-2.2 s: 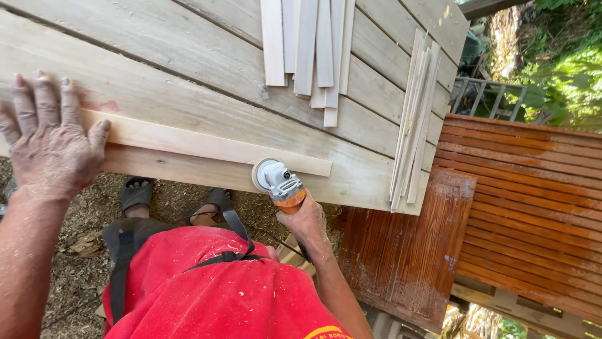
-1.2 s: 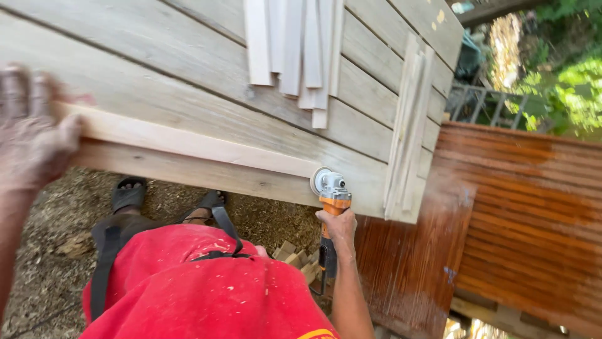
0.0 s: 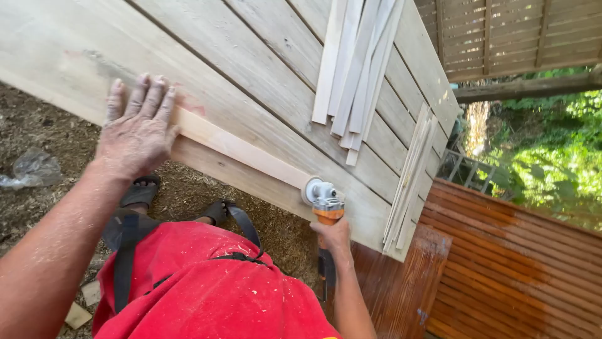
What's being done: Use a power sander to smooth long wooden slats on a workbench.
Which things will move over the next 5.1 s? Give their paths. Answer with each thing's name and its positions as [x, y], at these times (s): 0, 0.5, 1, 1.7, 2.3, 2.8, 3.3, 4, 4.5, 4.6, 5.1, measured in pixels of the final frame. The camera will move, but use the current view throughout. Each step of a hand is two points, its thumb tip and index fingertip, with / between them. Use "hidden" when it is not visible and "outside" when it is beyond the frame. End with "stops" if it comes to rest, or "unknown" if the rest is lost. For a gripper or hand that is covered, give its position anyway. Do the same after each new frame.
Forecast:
orange and silver angle grinder sander: [328, 211] [362, 240] [371, 287] [318, 213] [271, 173] [323, 199] [345, 209] [345, 215] [286, 189] [280, 186] [334, 213]
pale cream wooden slat: [218, 140] [234, 150] [268, 154] [229, 143] [228, 143] [237, 145] [233, 147] [241, 148] [230, 145] stops
left hand: [176, 125]/[169, 86] [177, 125]/[169, 83] [297, 158]/[287, 155] [189, 125]/[171, 117] [179, 107]/[131, 65] [209, 130]/[130, 60] [192, 130]/[120, 64] [199, 129]/[120, 65] [198, 130]/[120, 67] [195, 130]/[122, 65] [189, 134]/[118, 69]
right hand: [313, 224]/[325, 215] [349, 242]/[352, 243] [362, 284]/[361, 281] [304, 230]/[321, 217] [266, 196]/[284, 173] [314, 218]/[330, 201] [334, 222]/[346, 213] [333, 228]/[345, 225] [286, 213]/[299, 194] [281, 211]/[295, 190] [325, 226]/[338, 216]

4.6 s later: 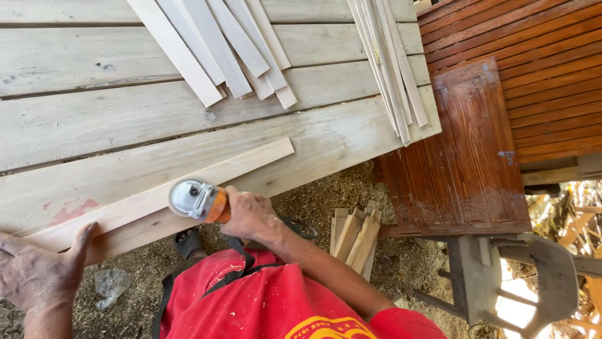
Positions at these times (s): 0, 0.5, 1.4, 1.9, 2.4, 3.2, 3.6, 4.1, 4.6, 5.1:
orange and silver angle grinder sander: [214, 204] [299, 178] [324, 169] [204, 190] [94, 236] [342, 153] [345, 164] [260, 184] [290, 175] [301, 172]
pale cream wooden slat: [149, 202] [154, 202] [158, 203] [134, 211] [133, 213] [179, 194] [201, 184] stops
left hand: [92, 228]/outside [98, 230]/outside [34, 249]/outside [22, 254]/outside [2, 267]/outside [126, 227]/[91, 209] [206, 193]/[184, 174] [200, 192]/[186, 175] stops
right hand: [231, 226]/[235, 195] [296, 198]/[306, 177] [313, 190]/[330, 175] [213, 214]/[216, 185] [130, 252]/[139, 230] [343, 173]/[349, 158] [339, 177]/[347, 172] [259, 204]/[274, 182] [288, 193]/[299, 175] [300, 188]/[311, 173]

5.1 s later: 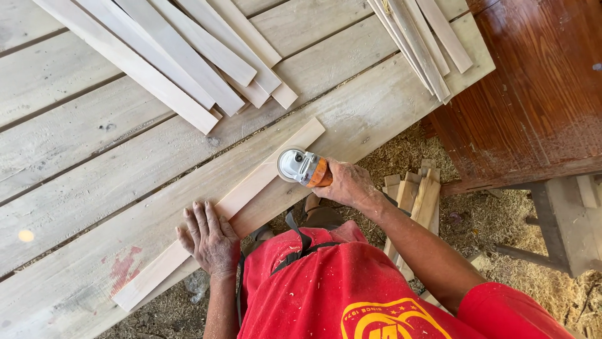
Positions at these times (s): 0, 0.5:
orange and silver angle grinder sander: [315, 171] [334, 157]
left hand: [220, 217]/[205, 202] [235, 216]/[209, 202]
right hand: [317, 191]/[326, 169] [334, 176]/[346, 156]

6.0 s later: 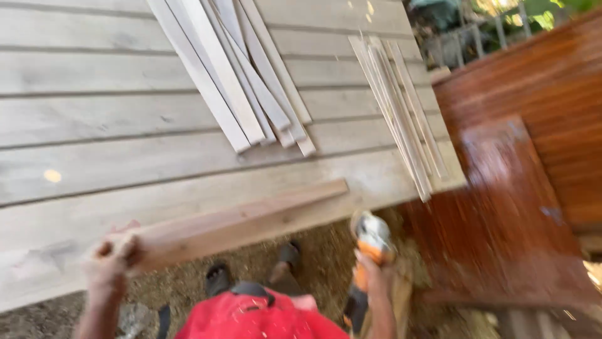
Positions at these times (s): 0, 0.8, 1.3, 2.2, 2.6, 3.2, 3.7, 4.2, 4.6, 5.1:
orange and silver angle grinder sander: [372, 250] [321, 211] [236, 226] [344, 216] [275, 226] [305, 226] [342, 216] [230, 224] [264, 216] [328, 211]
pinkish-brown wooden slat: [221, 217] [181, 217] [188, 218] [184, 218] [186, 217] [180, 222] [166, 224] [163, 222] [157, 221] [191, 221]
left hand: [126, 238]/[122, 237] [151, 216]/[145, 221] [145, 217]/[145, 221] [141, 218]/[138, 221] [144, 218]/[143, 222] [141, 219]/[142, 224] [87, 242]/[69, 231] [90, 240]/[68, 232] [85, 240]/[63, 233] [126, 242]/[107, 234]
right hand: [359, 254]/[362, 253] [312, 228]/[332, 218] [236, 247]/[251, 221] [331, 228]/[349, 224] [270, 245]/[286, 222] [296, 246]/[314, 229] [328, 230]/[347, 228] [225, 246]/[240, 220] [256, 240]/[271, 220] [316, 225]/[334, 223]

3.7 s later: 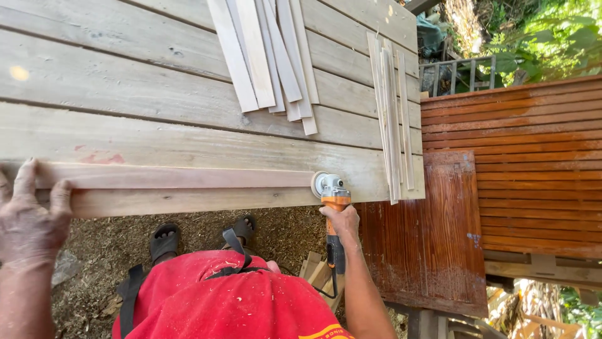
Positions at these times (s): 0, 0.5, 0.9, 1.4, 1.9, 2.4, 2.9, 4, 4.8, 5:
orange and silver angle grinder sander: [335, 200] [236, 189] [267, 187] [324, 192] [258, 193] [194, 199] [202, 195] [337, 188] [215, 193] [210, 194]
pinkish-brown wooden slat: [165, 177] [156, 174] [151, 172] [187, 178] [222, 178] [209, 192] [223, 190] [246, 175] [269, 172] [273, 175]
left hand: [70, 182]/[39, 164] [61, 179]/[32, 164] [56, 179]/[26, 164] [108, 189]/[83, 175] [135, 186]/[134, 170] [108, 181]/[92, 142] [99, 187]/[83, 139] [149, 178]/[147, 171] [141, 169]/[158, 167] [141, 168]/[155, 165]
right hand: [321, 210]/[336, 211] [230, 212]/[244, 187] [258, 210]/[273, 192] [312, 204]/[326, 204] [251, 214]/[266, 189] [193, 224]/[201, 190] [199, 221]/[209, 191] [324, 203]/[337, 200] [221, 216]/[229, 187] [216, 217]/[221, 184]

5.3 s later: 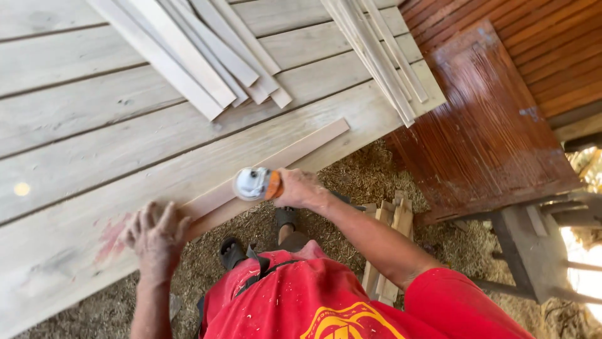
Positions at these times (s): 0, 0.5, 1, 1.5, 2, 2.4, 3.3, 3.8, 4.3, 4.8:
orange and silver angle grinder sander: [269, 185] [343, 146] [379, 128] [357, 149] [252, 198] [303, 178] [370, 135] [336, 138] [266, 163] [268, 179]
pinkish-brown wooden slat: [246, 181] [252, 180] [249, 180] [248, 177] [256, 172] [253, 176] [256, 174] [250, 177] [249, 170] [244, 174]
left hand: [189, 223]/[175, 207] [207, 222]/[196, 205] [199, 219]/[189, 203] [183, 216]/[154, 203] [186, 211]/[167, 196] [189, 214]/[161, 200] [183, 221]/[154, 210] [185, 216]/[158, 201] [182, 206]/[156, 192] [181, 202]/[167, 192]
right hand: [277, 202]/[279, 177] [346, 164]/[349, 149] [371, 148]/[381, 145] [353, 166]/[364, 158] [268, 210]/[267, 193] [309, 193]/[312, 172] [363, 151]/[376, 142] [336, 154]/[344, 144] [269, 181]/[276, 156] [275, 198]/[276, 173]

